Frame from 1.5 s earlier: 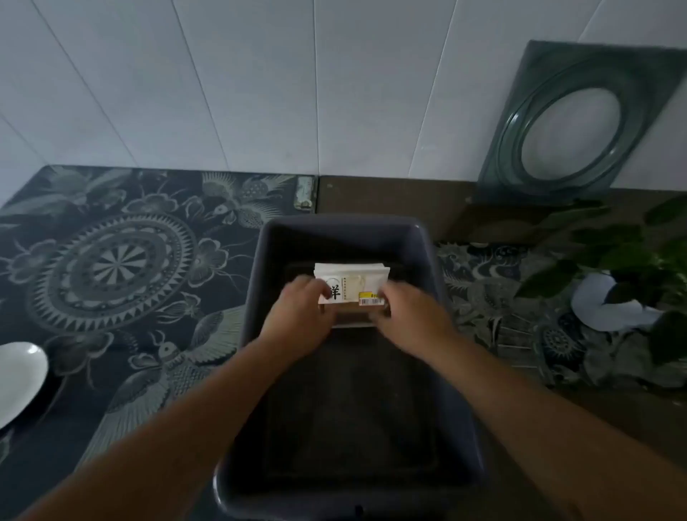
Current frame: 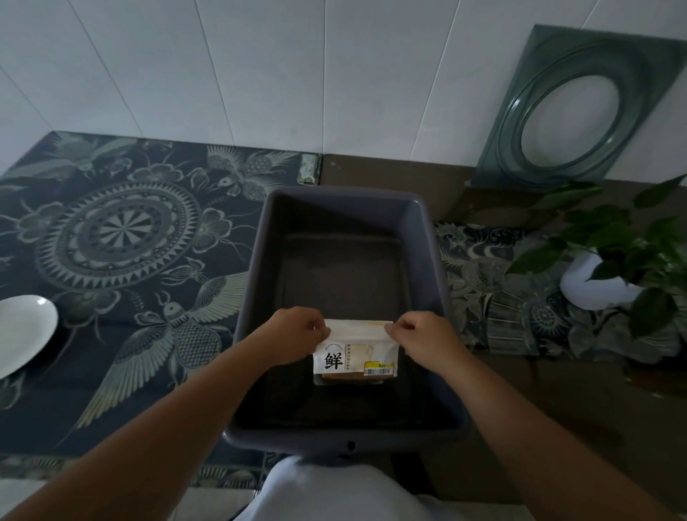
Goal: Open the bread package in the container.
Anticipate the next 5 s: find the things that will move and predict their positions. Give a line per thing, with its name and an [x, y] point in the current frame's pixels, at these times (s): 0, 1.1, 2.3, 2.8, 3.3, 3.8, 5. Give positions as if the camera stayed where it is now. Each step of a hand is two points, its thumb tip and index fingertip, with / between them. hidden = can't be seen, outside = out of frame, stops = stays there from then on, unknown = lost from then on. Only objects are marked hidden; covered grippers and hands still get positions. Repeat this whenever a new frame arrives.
white paper bread bag: [355, 350] [355, 356] [353, 363] [353, 375] [354, 376] [358, 366] [363, 370]
left hand: [329, 329]/[326, 337] [300, 348]/[307, 338] [315, 345]/[318, 343] [315, 365]/[324, 345] [317, 359]/[333, 335] [328, 334]/[330, 332] [345, 346]/[347, 336]
right hand: [384, 322]/[391, 337] [407, 343]/[407, 332] [392, 347]/[391, 346] [388, 358]/[388, 354] [387, 351]/[393, 363] [392, 338]/[394, 340] [374, 341]/[377, 352]

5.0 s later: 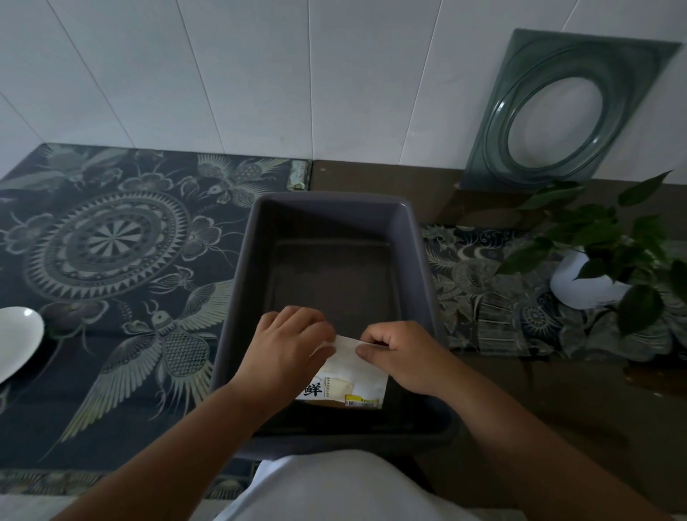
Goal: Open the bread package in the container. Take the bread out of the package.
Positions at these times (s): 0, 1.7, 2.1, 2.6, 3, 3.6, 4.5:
white paper bread bag: [346, 375] [343, 357] [343, 362] [350, 364] [353, 366] [365, 366] [345, 363]
stack of brown bread slices: hidden [344, 376] [344, 376] hidden hidden hidden [324, 336]
left hand: [327, 351]/[329, 341] [340, 398]/[333, 381] [313, 422]/[328, 399] [311, 407]/[333, 401] [324, 418]/[342, 407] [315, 414]/[341, 376] [319, 366]/[308, 303]
right hand: [356, 345]/[360, 356] [360, 357]/[371, 358] [381, 351]/[374, 339] unknown

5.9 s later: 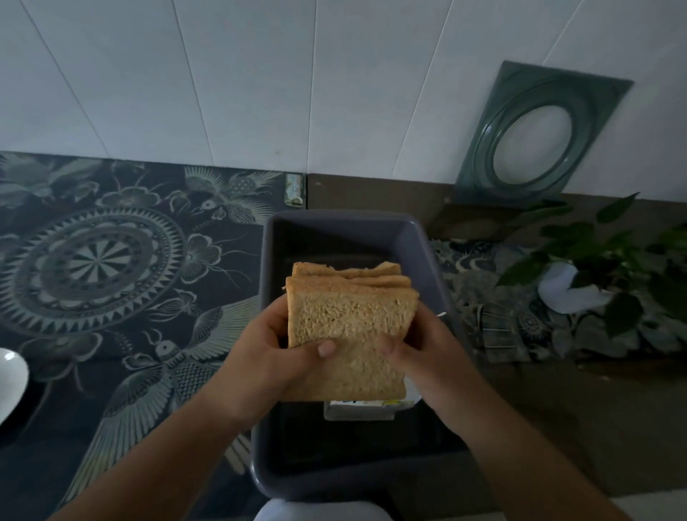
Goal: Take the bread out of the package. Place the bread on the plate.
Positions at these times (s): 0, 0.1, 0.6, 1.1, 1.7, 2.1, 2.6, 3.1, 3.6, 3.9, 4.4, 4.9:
stack of brown bread slices: [349, 333] [332, 341] [284, 386] [106, 469] outside outside outside outside outside outside outside outside
left hand: [336, 343]/[335, 301] [317, 353]/[322, 309] [251, 373]/[262, 356] [57, 465]/[85, 441] outside outside outside outside outside outside outside outside
right hand: [372, 340]/[366, 296] [348, 347]/[354, 306] [303, 376]/[304, 351] [117, 446]/[136, 414] outside outside outside outside/[6, 357] outside/[3, 360] outside/[0, 360] outside/[4, 357] outside

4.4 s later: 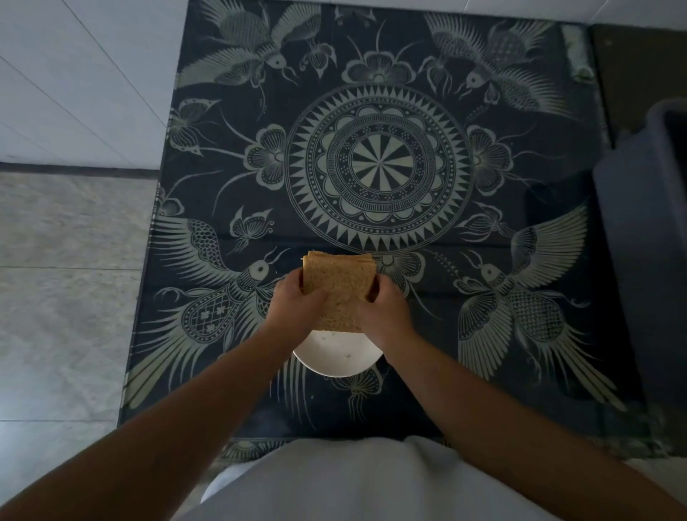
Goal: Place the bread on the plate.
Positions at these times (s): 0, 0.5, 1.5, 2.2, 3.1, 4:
stack of brown bread slices: [338, 292] [337, 296] [339, 302] [339, 315] [339, 320] [340, 322]
left hand: [321, 292]/[319, 279] [322, 302]/[315, 286] [321, 317]/[307, 287] [316, 342]/[309, 316] [317, 350]/[316, 329] [297, 322]/[301, 305]
right hand: [346, 295]/[362, 279] [349, 305]/[358, 286] [354, 311]/[368, 288] [352, 339]/[362, 319] [354, 346]/[362, 332] [392, 316]/[382, 312]

